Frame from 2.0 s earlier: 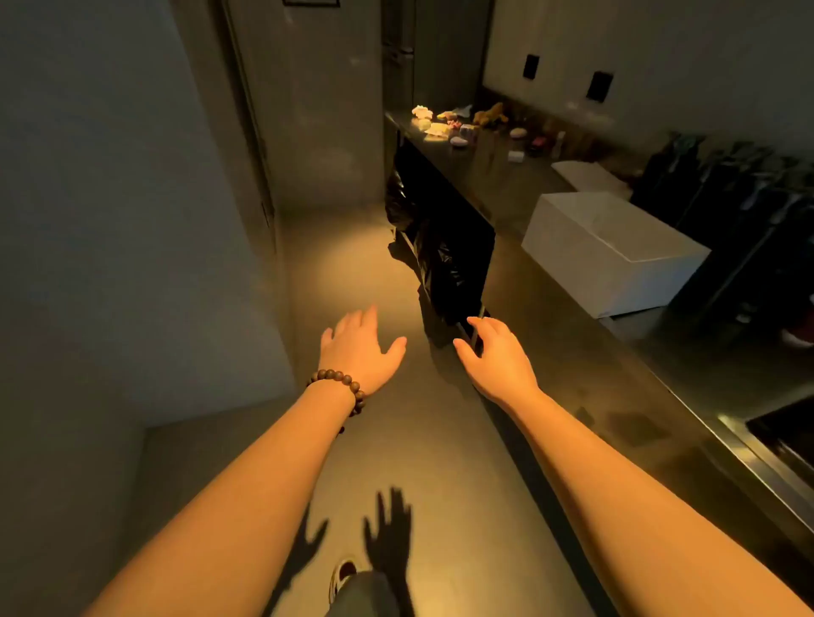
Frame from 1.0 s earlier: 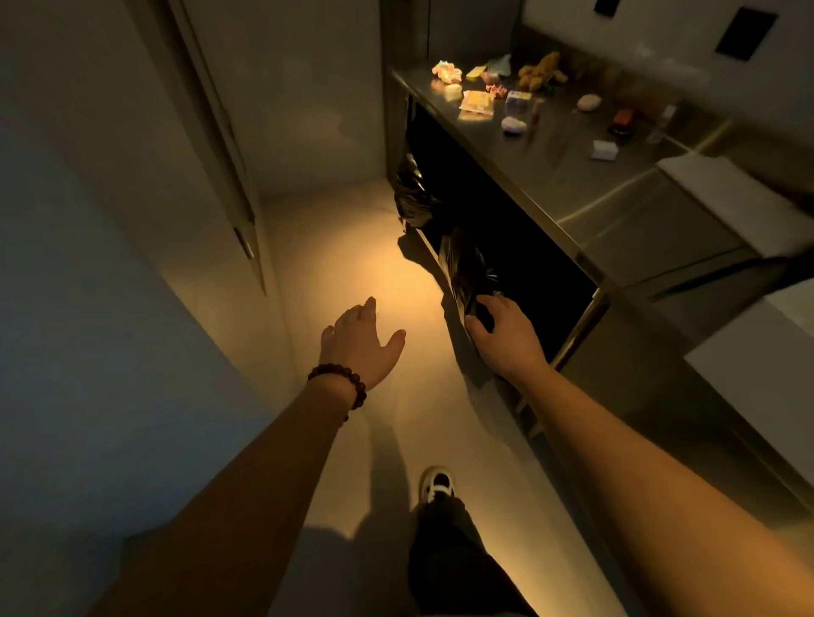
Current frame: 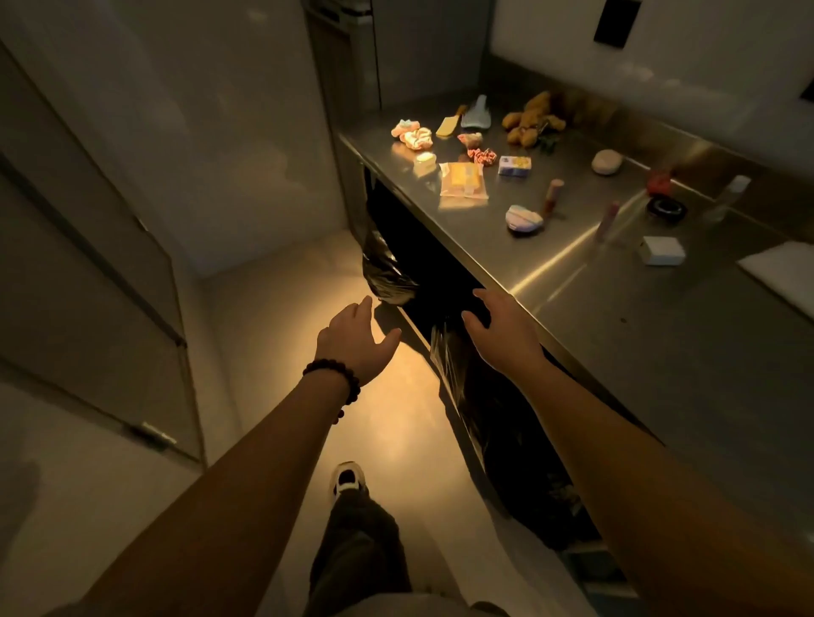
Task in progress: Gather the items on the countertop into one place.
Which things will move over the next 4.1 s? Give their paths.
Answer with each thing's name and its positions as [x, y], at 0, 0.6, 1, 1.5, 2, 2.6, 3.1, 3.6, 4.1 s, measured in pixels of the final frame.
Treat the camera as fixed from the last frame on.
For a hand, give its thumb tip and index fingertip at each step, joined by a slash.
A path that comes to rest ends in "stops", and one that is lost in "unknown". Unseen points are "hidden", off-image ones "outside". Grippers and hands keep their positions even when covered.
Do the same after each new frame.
yellow comb with brown handle: [449, 123] [449, 123] [449, 123] [449, 123] [449, 123] [449, 123] [449, 123] [449, 123] [455, 101]
brown teddy bear: [533, 121] [533, 121] [533, 121] [533, 121] [533, 121] [533, 121] [533, 121] [535, 116] [557, 128]
pale pink scrunchie: [412, 134] [412, 134] [412, 134] [412, 134] [414, 129] [451, 138] [503, 133] [536, 128] [526, 108]
red checked scrunchie: [477, 150] [477, 150] [477, 150] [477, 150] [477, 150] [477, 150] [529, 148] [569, 140] [590, 151]
small clear case with yellow contents: [425, 163] [425, 163] [425, 163] [424, 162] [422, 161] [449, 173] [499, 171] [531, 171] [529, 176]
yellow packet in clear wrapper: [462, 181] [462, 181] [462, 181] [462, 181] [459, 172] [484, 186] [534, 190] [567, 192] [576, 203]
small cartoon-printed wipes pack: [514, 165] [514, 165] [514, 165] [514, 165] [514, 165] [518, 163] [572, 169] [604, 174] [608, 174]
left hand: [396, 325]/[365, 295] [395, 198]/[389, 177] [410, 169]/[408, 152] [434, 152]/[432, 134] [424, 138]/[409, 108] [448, 153]/[451, 128] [499, 150]/[505, 132] [531, 150]/[539, 134] [462, 117]/[460, 97]
right hand: [465, 309]/[475, 288] [444, 199]/[459, 190] [452, 178]/[470, 171] [464, 167]/[477, 161] [430, 160]/[451, 141] [451, 166]/[473, 150] [507, 160]/[532, 156] [541, 162]/[559, 154] [476, 125]/[493, 113]

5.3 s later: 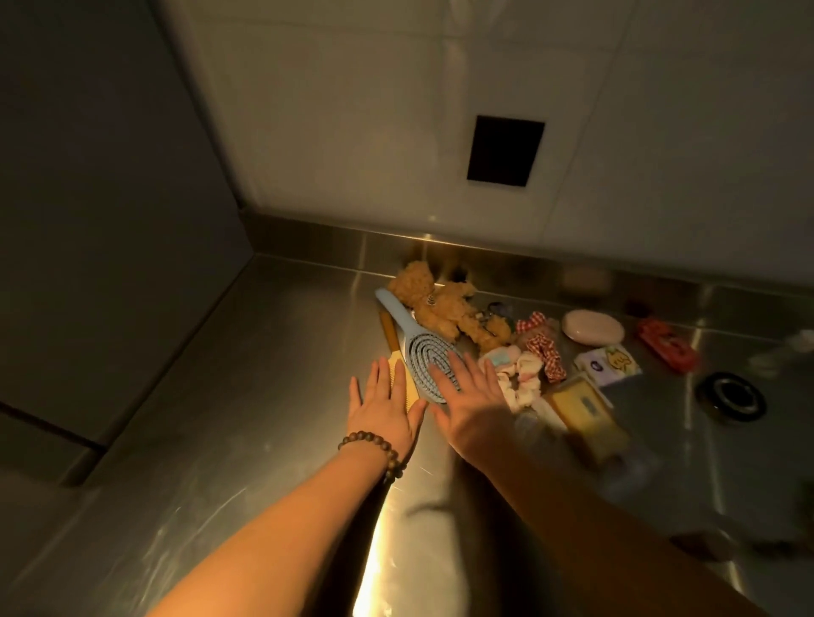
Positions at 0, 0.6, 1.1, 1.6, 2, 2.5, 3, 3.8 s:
yellow comb with brown handle: [397, 361] [433, 356] [431, 382] stops
light blue hairbrush: [426, 356] [464, 361] [470, 365] stops
pale pink scrunchie: [515, 375] [566, 391] [551, 385] stops
pastel cartoon-shaped case: outside outside outside outside [713, 589] [711, 507] [687, 462] [687, 462]
beige-capped lip gloss tube: [706, 545] [706, 545] [706, 545] [706, 545] [699, 542] [688, 469] [642, 336] [614, 302]
pink lip gloss tube: outside outside outside outside [770, 524] [741, 443] [708, 326] [644, 299]
left hand: [424, 394]/[398, 358] [465, 398]/[445, 353] [614, 483]/[595, 414] outside/[709, 537] [767, 580]/[692, 501] [706, 473]/[711, 455] [662, 345]/[651, 328] [624, 309]/[618, 296]
right hand: [433, 408]/[439, 370] [470, 397]/[477, 352] [673, 470]/[703, 417] [771, 587]/outside [762, 541]/[753, 510] [724, 456]/[717, 446] [691, 336]/[688, 330] [637, 311]/[637, 308]

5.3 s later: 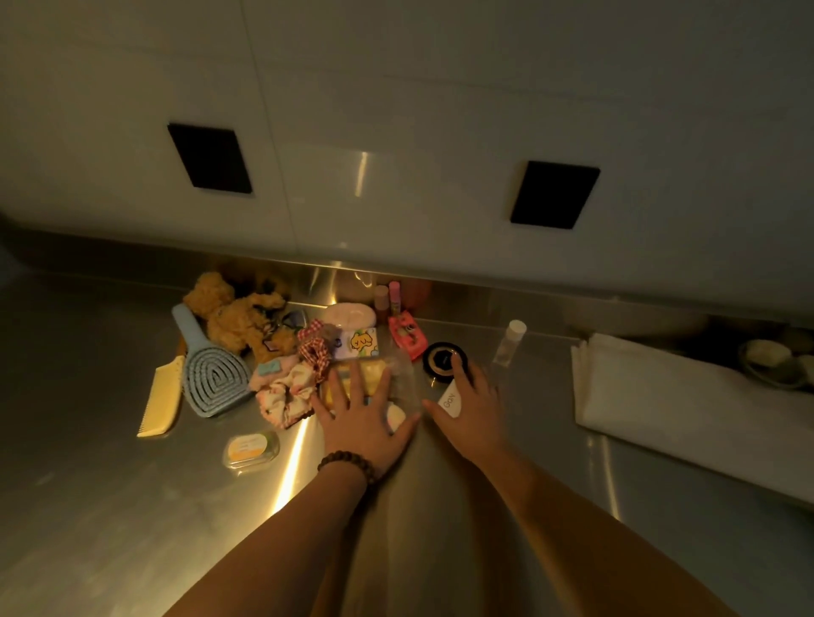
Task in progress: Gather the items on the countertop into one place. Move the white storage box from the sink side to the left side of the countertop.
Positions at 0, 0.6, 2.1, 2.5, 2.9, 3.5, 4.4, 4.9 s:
pale pink scrunchie: [285, 389] [285, 389] [294, 388] [291, 373] [287, 374] [292, 387] stops
pastel cartoon-shaped case: [394, 416] hidden [374, 436] stops
white cube charger: [452, 399] [457, 402] [445, 392] [402, 386] [407, 390] [411, 396] stops
round black compact: [444, 360] [444, 360] [439, 360] [420, 356] [417, 358] stops
left hand: [418, 407]/[387, 363] [424, 390]/[391, 350] [321, 413]/[260, 375] [359, 403]/[293, 368] [345, 410]/[293, 369] [468, 492]/[436, 424] outside outside
right hand: [424, 395]/[457, 351] [478, 369]/[529, 346] [424, 386]/[445, 355] [380, 380]/[419, 352] [386, 388]/[423, 351] [521, 496]/[554, 461] outside outside

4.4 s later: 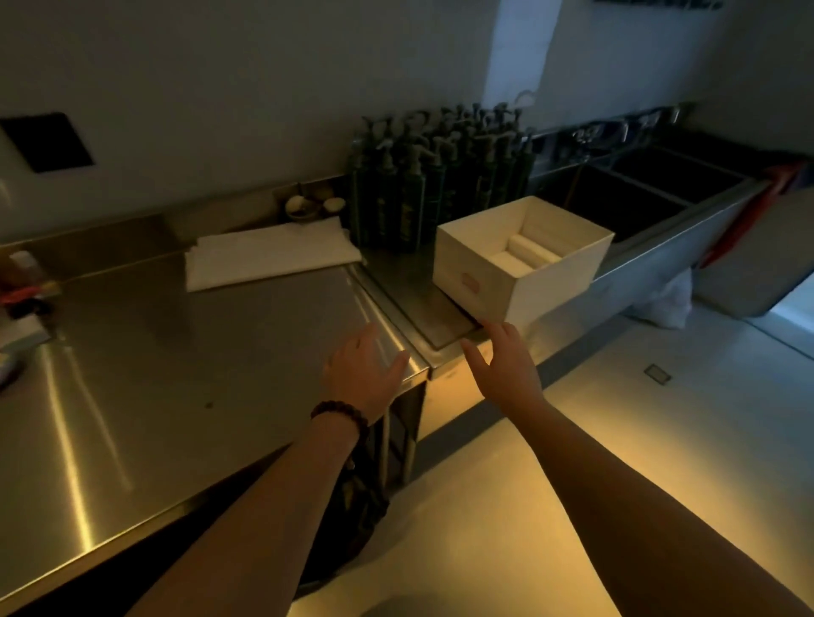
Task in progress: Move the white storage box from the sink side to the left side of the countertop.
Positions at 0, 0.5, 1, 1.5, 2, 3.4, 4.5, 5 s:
white storage box: [521, 261] [521, 261] [521, 261] [524, 257] [515, 253] outside outside outside
left hand: [407, 348]/[375, 319] [500, 276]/[471, 258] [489, 228]/[451, 210] [501, 242]/[453, 224] [491, 249]/[438, 232] unknown
right hand: [463, 337]/[475, 316] [549, 265]/[558, 243] [554, 213]/[555, 190] [550, 233]/[544, 197] [530, 229]/[522, 184] outside outside outside

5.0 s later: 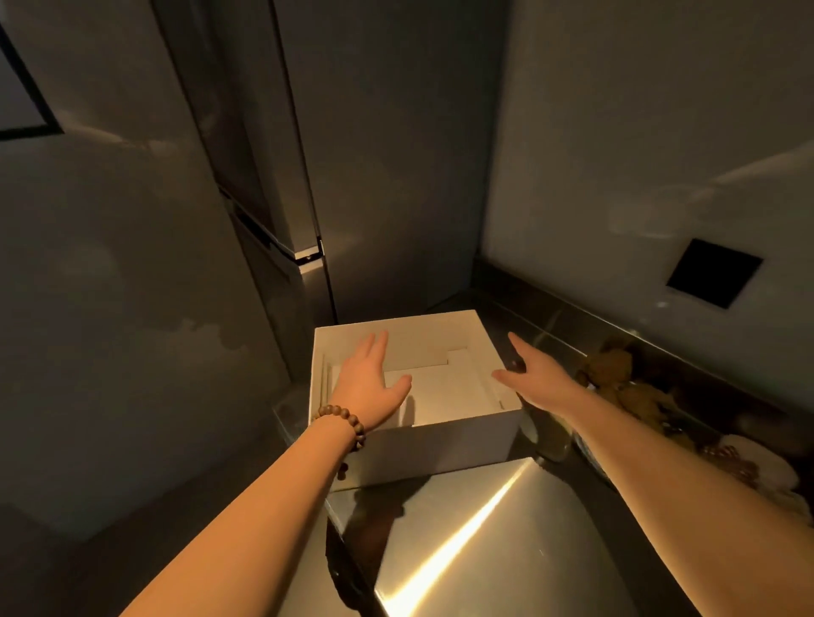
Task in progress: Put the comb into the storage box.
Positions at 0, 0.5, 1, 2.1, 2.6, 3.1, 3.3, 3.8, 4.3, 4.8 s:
yellow comb with brown handle: hidden hidden [564, 413] [542, 488] [521, 480] [513, 472] [520, 460] [522, 395] [411, 358] [429, 387]
light blue hairbrush: [616, 453] [616, 453] [594, 430] [574, 491] [577, 496] [589, 566] stops
left hand: [409, 367]/[383, 324] [617, 429]/[589, 363] [594, 472]/[567, 419] [558, 537]/[532, 473] [505, 508]/[508, 479] [497, 482]/[500, 466] [505, 465]/[506, 452] [509, 364]/[512, 356] [390, 364]/[393, 331] [409, 397]/[422, 371]
right hand: [492, 372]/[509, 330] [604, 429]/[606, 390] [582, 458]/[598, 407] [558, 520]/[564, 471] [542, 509]/[564, 470] [540, 465]/[532, 459] [549, 462]/[538, 452] [563, 409]/[550, 390] [448, 367]/[449, 369] [436, 407]/[449, 400]

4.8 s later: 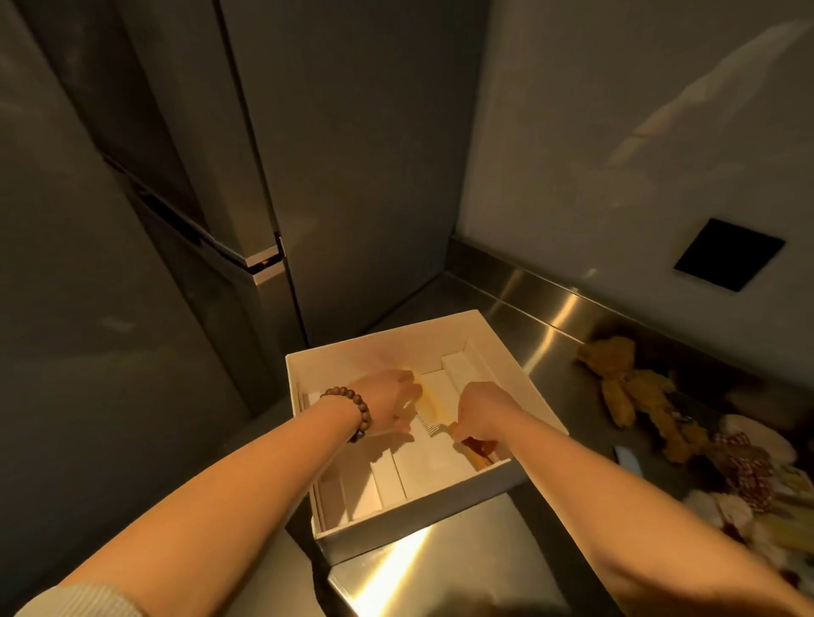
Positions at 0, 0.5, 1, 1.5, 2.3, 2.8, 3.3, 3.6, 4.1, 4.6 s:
light blue hairbrush: [628, 461] [628, 461] [628, 461] [663, 586] [648, 476] [432, 417] [439, 431] [451, 433] [457, 439] [520, 411]
left hand: [413, 422]/[422, 387] [427, 438]/[439, 394] [504, 385]/[487, 332] outside/[644, 516] [734, 587]/[649, 433] [452, 466]/[429, 376] [435, 467]/[433, 394] [451, 465]/[443, 397] [445, 465]/[448, 410] [567, 394]/[536, 342]
right hand: [448, 431]/[462, 421] [455, 425]/[460, 417] [555, 385]/[550, 350] [681, 587]/[666, 529] [656, 448]/[651, 423] [456, 414]/[445, 404] [448, 425]/[438, 419] [449, 409]/[448, 415] [455, 423]/[445, 412] [596, 395]/[575, 366]

